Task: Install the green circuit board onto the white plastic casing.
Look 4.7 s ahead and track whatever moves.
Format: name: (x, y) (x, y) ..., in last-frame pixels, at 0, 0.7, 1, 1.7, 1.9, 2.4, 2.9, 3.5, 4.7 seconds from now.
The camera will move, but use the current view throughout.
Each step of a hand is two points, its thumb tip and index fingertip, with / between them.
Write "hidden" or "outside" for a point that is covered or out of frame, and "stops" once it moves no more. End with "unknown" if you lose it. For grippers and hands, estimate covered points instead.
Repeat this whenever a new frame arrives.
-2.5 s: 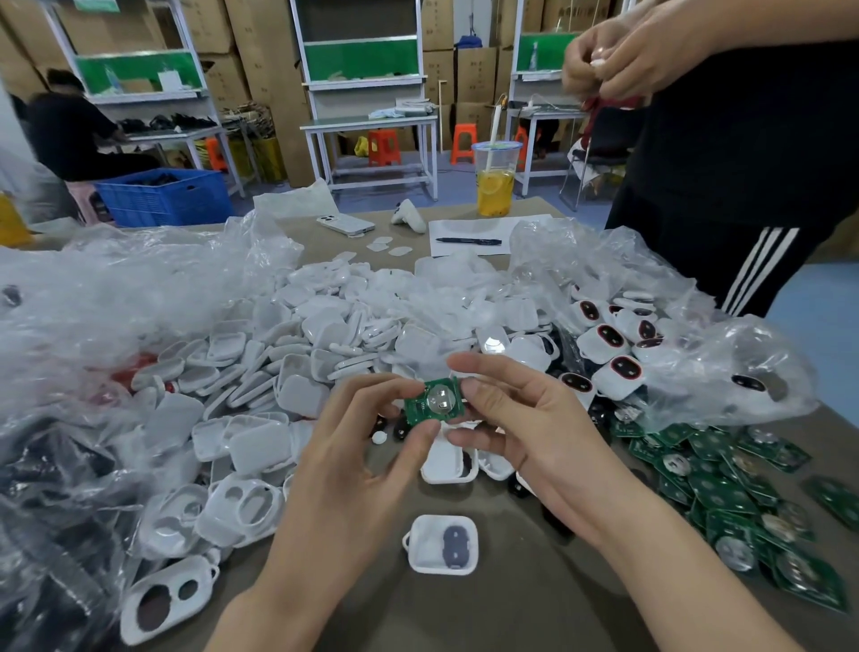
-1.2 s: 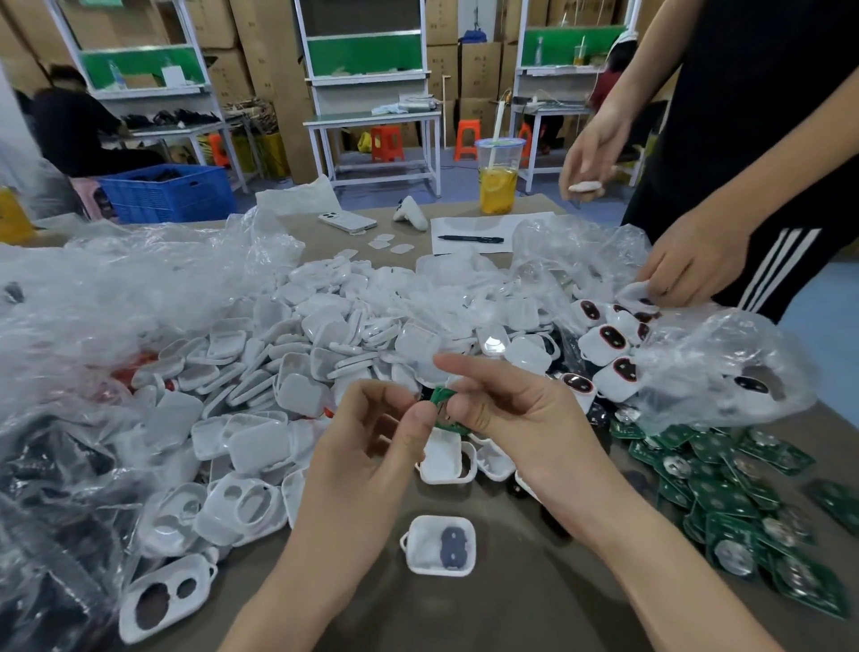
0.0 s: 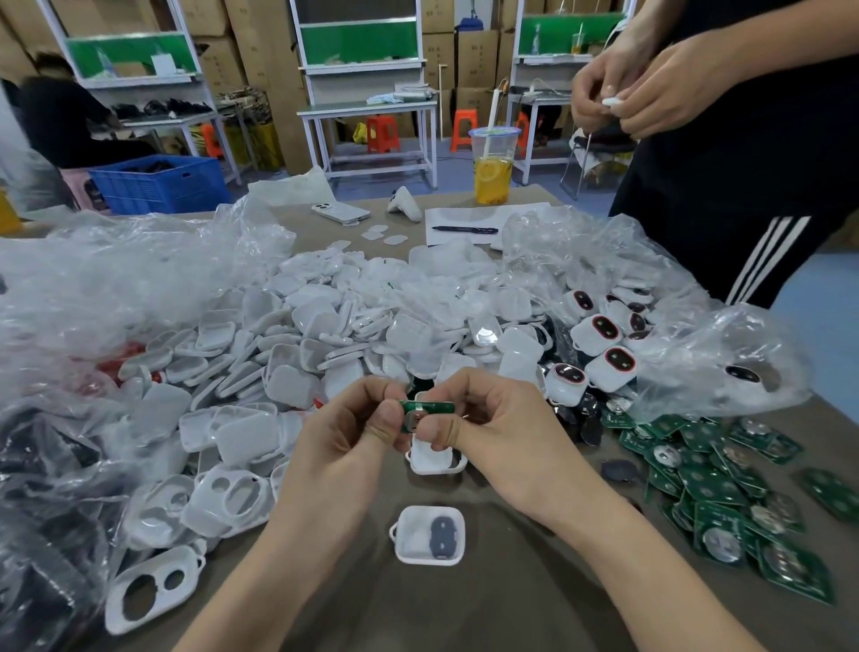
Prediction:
green circuit board: (428, 409) (429, 397) (429, 407) (433, 394) (427, 409) (427, 412) (432, 399) (428, 387) (434, 399)
left hand: (396, 397)/(407, 412) (406, 411)/(415, 408) (406, 427)/(397, 439) (406, 380)/(419, 407) (397, 387)/(415, 411) (394, 392)/(411, 418) (405, 388)/(417, 391) (405, 385)/(414, 392) (408, 388)/(436, 401)
right hand: (407, 430)/(412, 411) (414, 408)/(416, 390) (412, 419)/(413, 396) (412, 408)/(420, 396) (404, 420)/(408, 407) (401, 426)/(407, 412) (410, 408)/(419, 401) (421, 393)/(419, 370) (422, 403)/(420, 385)

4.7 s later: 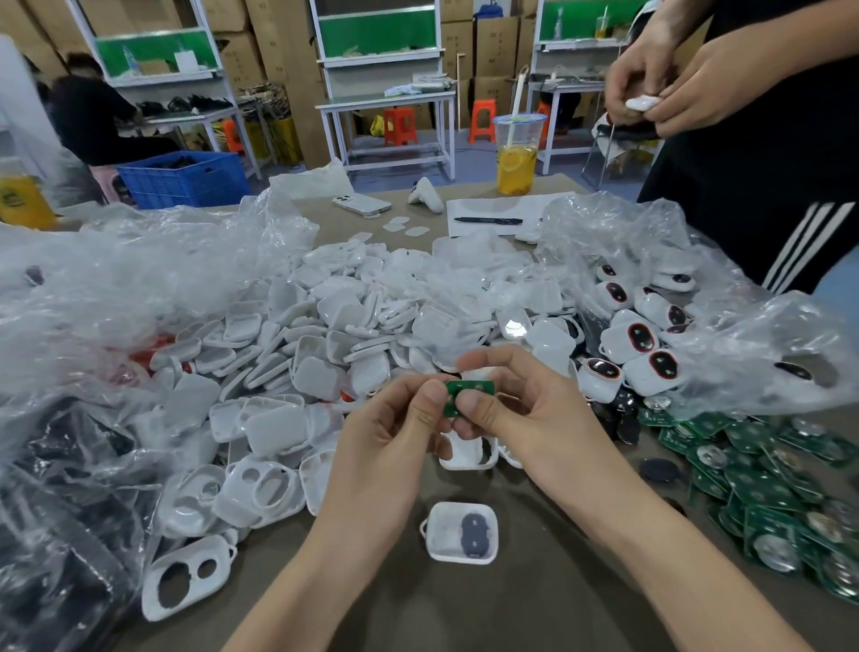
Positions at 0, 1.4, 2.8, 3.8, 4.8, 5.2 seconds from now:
green circuit board: (467, 394) (460, 405) (466, 391) (455, 405) (457, 414) (459, 407)
left hand: (440, 382)/(469, 395) (423, 395)/(444, 419) (436, 396)/(447, 395) (427, 407)/(430, 422) (415, 401)/(435, 417) (420, 388)/(442, 413)
right hand: (453, 397)/(453, 379) (456, 415)/(443, 410) (447, 395)/(452, 388) (434, 414)/(433, 402) (436, 415)/(437, 414) (438, 412)/(443, 410)

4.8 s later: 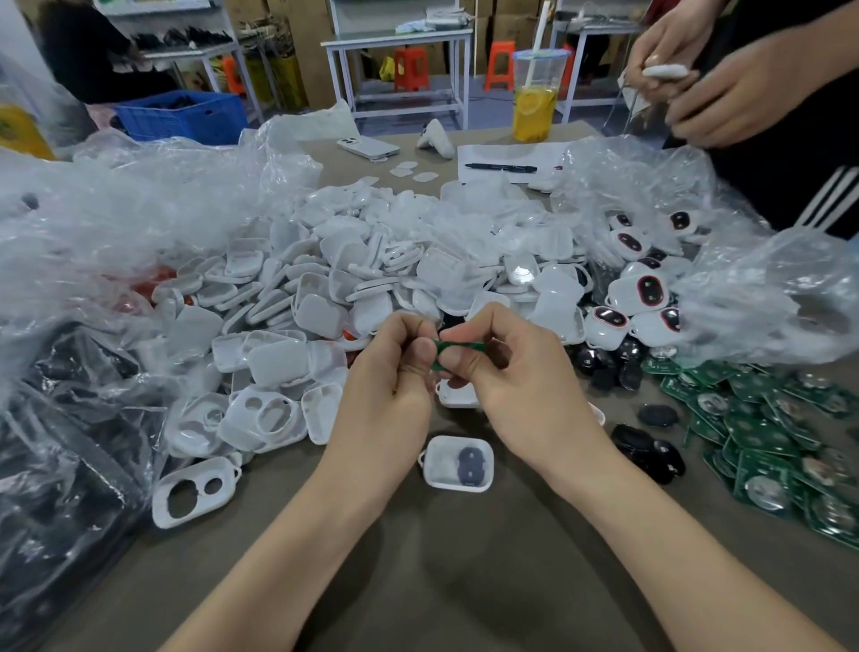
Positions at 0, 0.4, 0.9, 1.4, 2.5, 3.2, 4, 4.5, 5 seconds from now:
green circuit board: (459, 351) (462, 343) (495, 319) (466, 315) (445, 322) (450, 315) (439, 326) (457, 353) (446, 435)
left hand: (418, 338)/(437, 352) (423, 324)/(444, 349) (394, 243)/(406, 260) (415, 291)/(423, 275) (434, 329)/(428, 334) (433, 318)/(432, 322) (415, 305)/(435, 327) (458, 365)/(442, 366) (436, 460)/(459, 448)
right hand: (438, 352)/(439, 348) (440, 348)/(445, 344) (494, 299)/(487, 288) (478, 298)/(479, 295) (469, 330)/(472, 289) (464, 323)/(454, 288) (462, 322)/(451, 323) (483, 334)/(460, 332) (459, 487)/(465, 395)

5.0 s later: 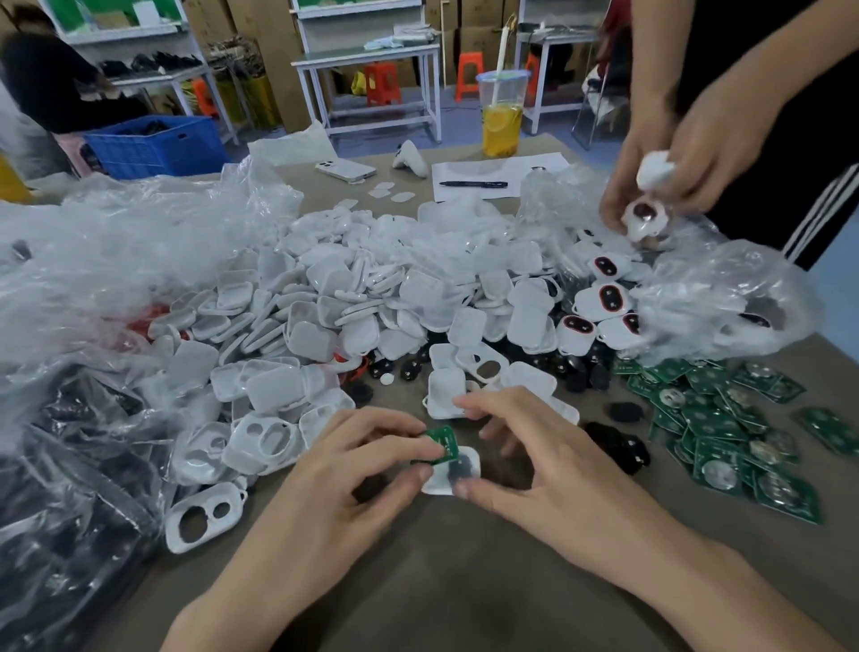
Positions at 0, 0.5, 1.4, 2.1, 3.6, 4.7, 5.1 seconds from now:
green circuit board: (435, 445) (449, 464) stops
left hand: (427, 469)/(447, 456) (437, 485)/(459, 473) (452, 485)/(461, 472) (453, 483)/(463, 475) (386, 437)/(411, 421) (322, 434)/(355, 406) (318, 431)/(352, 407)
right hand: (450, 491)/(449, 408) (458, 504)/(440, 386) (464, 498)/(442, 394) (461, 498)/(457, 452) (464, 494)/(443, 443) (593, 457)/(594, 405) (630, 443)/(604, 407)

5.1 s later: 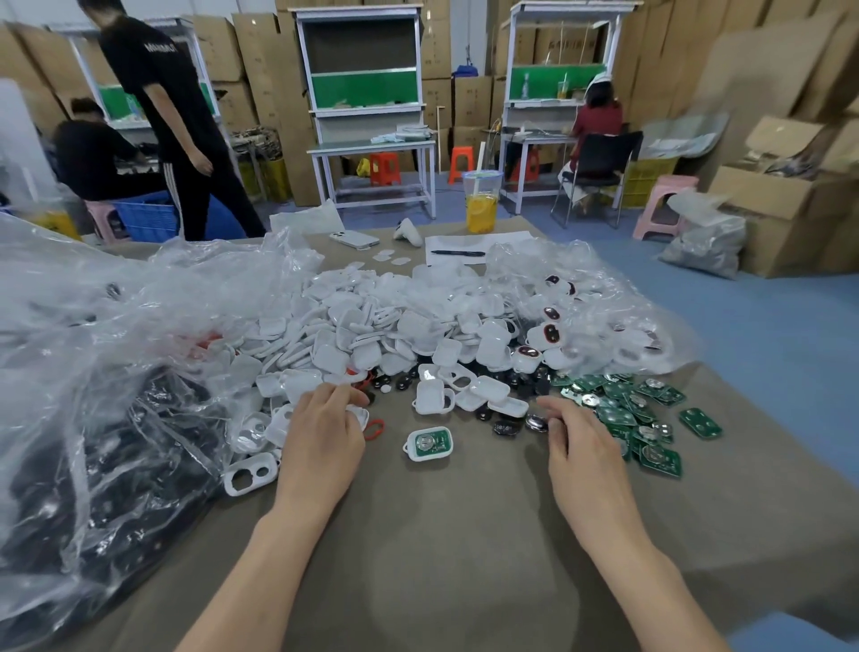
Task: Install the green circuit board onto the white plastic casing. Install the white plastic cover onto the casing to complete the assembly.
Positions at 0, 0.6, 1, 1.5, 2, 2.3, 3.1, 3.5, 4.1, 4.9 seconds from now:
white plastic cover: (429, 397) (429, 397) (429, 397) (431, 390) (411, 343) (410, 341) (408, 343) (400, 341) (401, 346) (411, 396)
left hand: (335, 417)/(360, 402) (342, 414)/(360, 404) (347, 415)/(361, 411) (351, 403)/(365, 392) (398, 345)/(402, 346) (396, 338)/(403, 334) (411, 351)/(405, 343) (399, 346)/(410, 353) (394, 348)/(398, 328) (405, 413)/(411, 399)
right hand: (553, 421)/(538, 399) (528, 432)/(522, 409) (484, 383)/(481, 367) (427, 376)/(426, 372) (425, 341)/(421, 339) (430, 332)/(420, 342) (419, 340)/(401, 337) (413, 344)/(404, 329) (418, 345)/(408, 329) (448, 370)/(440, 342)

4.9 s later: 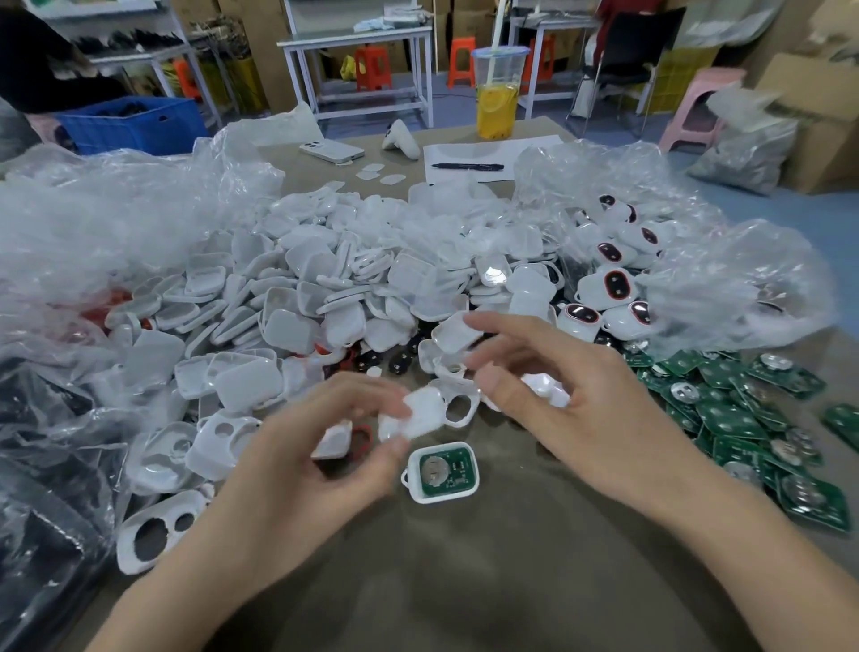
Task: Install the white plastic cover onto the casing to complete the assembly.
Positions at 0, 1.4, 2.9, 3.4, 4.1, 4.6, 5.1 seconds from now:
white plastic casing with loop: (442, 472) (445, 471) (443, 475) (444, 476) (428, 368) (427, 354) (431, 366)
white plastic cover: (412, 415) (448, 463) (445, 470) (447, 472) (430, 364) (429, 347) (433, 361)
left hand: (402, 445)/(411, 419) (435, 498)/(456, 488) (452, 499)/(459, 480) (452, 487)/(454, 479) (400, 346)/(416, 349) (420, 349)/(419, 324) (430, 353)/(450, 331)
right hand: (476, 375)/(459, 320) (461, 490)/(431, 414) (459, 487)/(438, 451) (458, 481)/(432, 446) (429, 396)/(430, 341) (432, 362)/(449, 338) (429, 375)/(457, 357)

